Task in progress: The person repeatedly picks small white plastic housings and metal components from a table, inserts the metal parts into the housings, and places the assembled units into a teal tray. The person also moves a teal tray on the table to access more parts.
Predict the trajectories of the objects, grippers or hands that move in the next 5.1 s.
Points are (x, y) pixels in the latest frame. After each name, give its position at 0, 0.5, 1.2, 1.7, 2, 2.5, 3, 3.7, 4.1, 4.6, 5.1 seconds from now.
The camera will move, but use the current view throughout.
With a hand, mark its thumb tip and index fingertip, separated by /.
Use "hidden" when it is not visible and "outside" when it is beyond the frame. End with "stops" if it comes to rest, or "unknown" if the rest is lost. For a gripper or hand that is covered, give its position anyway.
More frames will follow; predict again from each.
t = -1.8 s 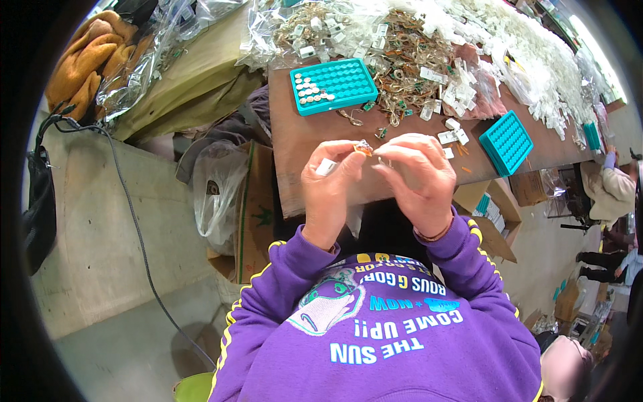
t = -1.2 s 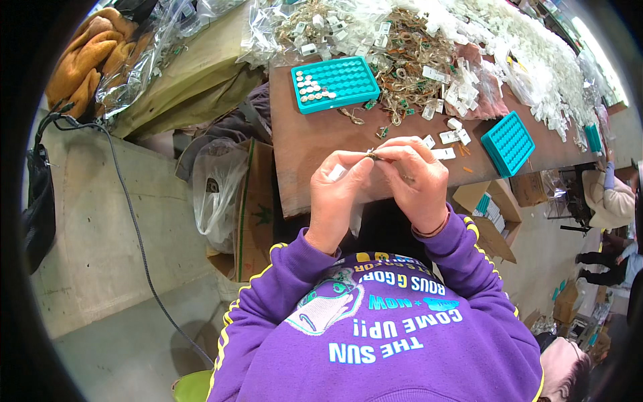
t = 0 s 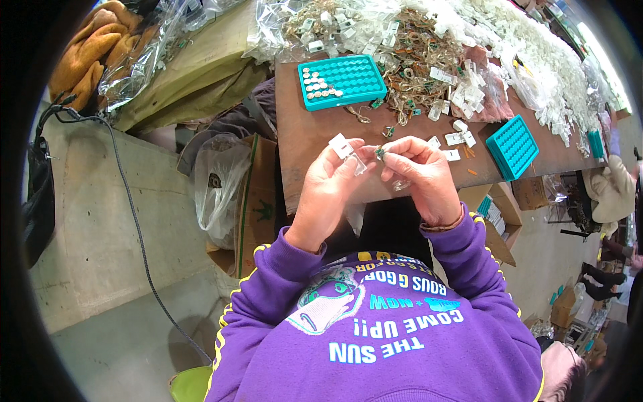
white hinged plastic battery housing: (348, 154) (359, 150) (380, 165) (360, 150) (357, 150) (350, 146) (320, 120) (324, 122) (325, 121) (330, 122) (336, 123)
LED wire with green circuit board: (390, 169) (380, 181) (380, 217) (376, 190) (370, 186) (361, 186) (338, 163) (342, 163) stops
silver button battery: (339, 92) (339, 92) (339, 92) (339, 92) (339, 92) (339, 92) (339, 92) (339, 92) (338, 90) (329, 123) (333, 127)
left hand: (355, 158)/(360, 141) (363, 168)/(352, 157) (374, 178)/(368, 169) (362, 166)/(354, 159) (358, 165)/(348, 159) (337, 151)/(346, 151) (309, 124)/(317, 122) (314, 129)/(318, 125) (313, 129)/(319, 123) (322, 130)/(324, 125) (325, 132)/(330, 126)
right hand: (389, 158)/(384, 153) (376, 162)/(372, 162) (380, 174)/(379, 177) (378, 177)/(380, 174) (373, 177)/(373, 173) (361, 175)/(361, 171) (345, 84)/(346, 79) (350, 84)/(347, 80) (345, 93)/(344, 88) (340, 130)/(340, 123) (346, 126)/(342, 118)

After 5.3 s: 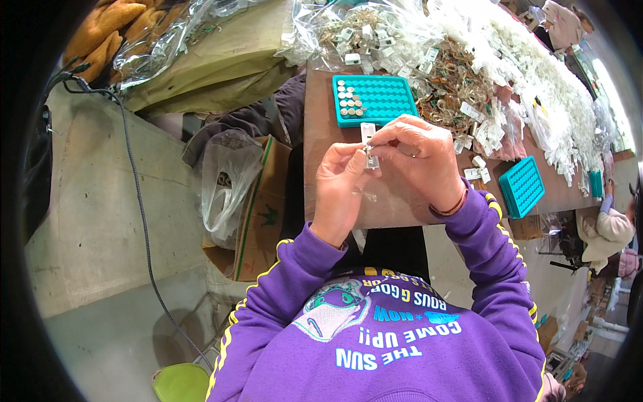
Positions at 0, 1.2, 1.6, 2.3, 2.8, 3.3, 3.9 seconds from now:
white hinged plastic battery housing: (370, 146) (360, 141) (361, 141) (366, 145) (376, 152) (397, 173) (409, 175)
LED wire with green circuit board: (366, 192) (365, 186) (363, 187) (362, 192) (365, 198) (391, 198) (400, 213)
silver button battery: (369, 150) (361, 153) (363, 154) (370, 161) (376, 167) hidden hidden
silver button battery: (359, 113) (360, 110) (368, 118) (365, 149) (377, 160) hidden hidden
left hand: (357, 153)/(362, 148) (346, 148)/(354, 141) (347, 147)/(353, 141) (354, 150)/(358, 144) (360, 155)/(369, 147) (381, 160)/(399, 152) (393, 162)/(404, 158)
right hand: (377, 148)/(376, 141) (367, 111)/(370, 106) (375, 120)/(379, 113) (375, 153)/(374, 145) (382, 148)/(377, 131) (398, 185)/(401, 159) (409, 188)/(407, 162)

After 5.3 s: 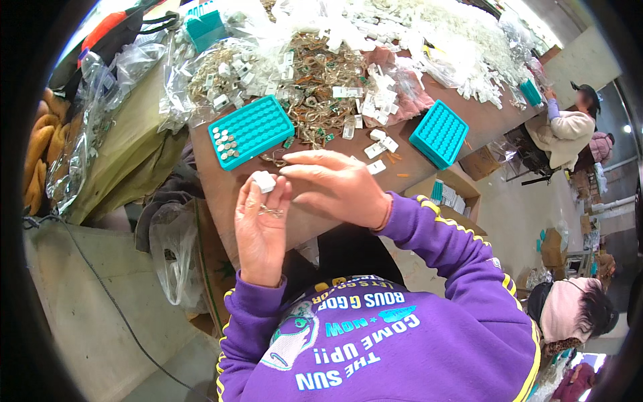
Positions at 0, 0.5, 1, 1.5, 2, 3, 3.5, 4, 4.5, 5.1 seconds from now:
white hinged plastic battery housing: (263, 181) (268, 191) (274, 186) (280, 186) (286, 192) (282, 192) hidden hidden hidden hidden
left hand: (251, 189)/(258, 177) (258, 195)/(259, 184) (262, 193)/(262, 178) (267, 186)/(272, 176) (277, 187)/(281, 177) (270, 186)/(279, 177) (242, 91)/(249, 63) (275, 81)/(273, 71) (278, 76)/(282, 58) (222, 159)/(232, 137)
right hand: (304, 193)/(296, 169) (414, 98)/(414, 93) (380, 111)/(375, 106) (288, 177)/(272, 170) (293, 184)/(280, 178) (296, 191)/(286, 186) (339, 204)/(340, 200) (358, 215)/(358, 211) (365, 215)/(365, 212) (335, 162)/(323, 157)

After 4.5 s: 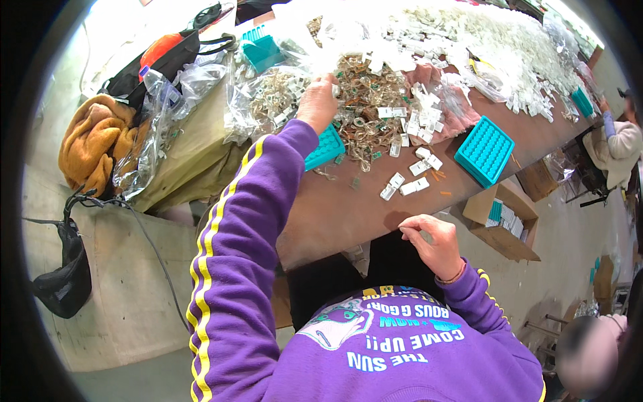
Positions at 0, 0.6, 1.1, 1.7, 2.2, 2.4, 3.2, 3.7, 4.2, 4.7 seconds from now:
white hinged plastic battery housing: hidden (291, 174) (312, 193) (310, 191) (312, 196) (318, 200) (315, 200) (325, 205) (320, 206) (315, 204)
LED wire with green circuit board: (355, 183) (355, 183) (352, 166) (353, 212) (352, 207) (338, 196) (342, 220) (349, 237) (353, 239) (342, 235)
left hand: (332, 97)/(334, 80) (278, 171)/(288, 152) (324, 194)/(325, 184) (316, 191)/(322, 179) (321, 194)/(323, 183) (329, 197)/(329, 189) (317, 206)/(316, 191) (329, 220)/(323, 209) (322, 220)/(316, 215) (319, 215)/(313, 213)
right hand: (406, 229)/(406, 226) (380, 178)/(369, 173) (357, 164)/(359, 163) (349, 196)/(340, 194) (353, 201)/(354, 193) (353, 203)/(346, 192) (336, 203)/(334, 202) (338, 218)/(337, 217) (337, 218)/(341, 217) (338, 225)/(341, 223)

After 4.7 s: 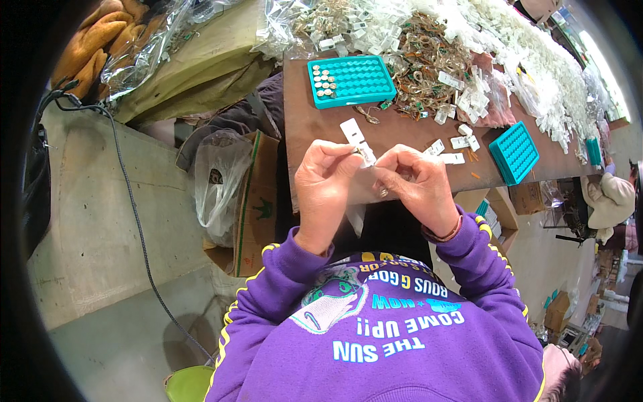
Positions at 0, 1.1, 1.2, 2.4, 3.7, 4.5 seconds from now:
white hinged plastic battery housing: (358, 143) (308, 120) (309, 120) (331, 123) stops
LED wire with green circuit board: (380, 186) (330, 163) (330, 162) (347, 160) stops
silver button battery: hidden hidden hidden (329, 84) (335, 126) (338, 130)
left hand: (358, 156)/(352, 152) (303, 127)/(306, 122) (304, 128)/(306, 122) (323, 131)/(327, 128) (329, 129)/(332, 125) (323, 127)/(329, 122)
right hand: (376, 174)/(379, 172) (327, 90)/(332, 87) (327, 88)/(332, 85) (332, 85)/(332, 78) (350, 132)/(345, 121) (343, 77)/(341, 71)

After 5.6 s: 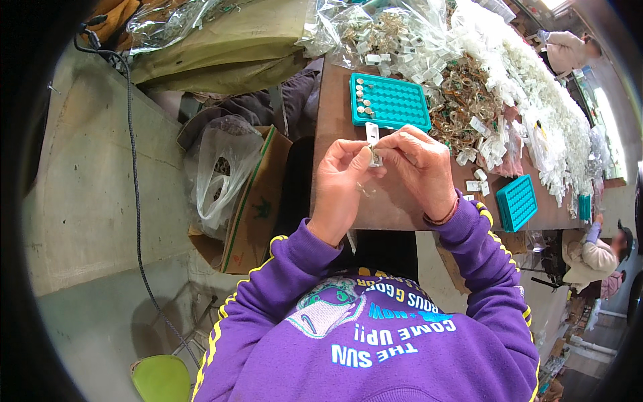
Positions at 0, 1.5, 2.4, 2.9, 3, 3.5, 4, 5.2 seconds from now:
white hinged plastic battery housing: (374, 145) (421, 181) (397, 163) (393, 163) (393, 162) (396, 164) (403, 167) (402, 167)
LED wire with green circuit board: (366, 188) (407, 205) (395, 179) (392, 179) (388, 180) (391, 182) (396, 182) (396, 186)
left hand: (365, 148)/(368, 146) (404, 179)/(416, 174) (386, 163)/(390, 151) (385, 165)/(386, 152) (383, 164)/(384, 152) (386, 167)/(387, 152) (390, 167)/(395, 155) (391, 160)/(401, 153)
right hand: (383, 155)/(384, 147) (418, 196)/(423, 186) (434, 217)/(437, 208) (449, 181)/(449, 172) (476, 172)/(478, 161) (510, 156)/(512, 152) (515, 150)/(512, 149) (413, 166)/(416, 163)

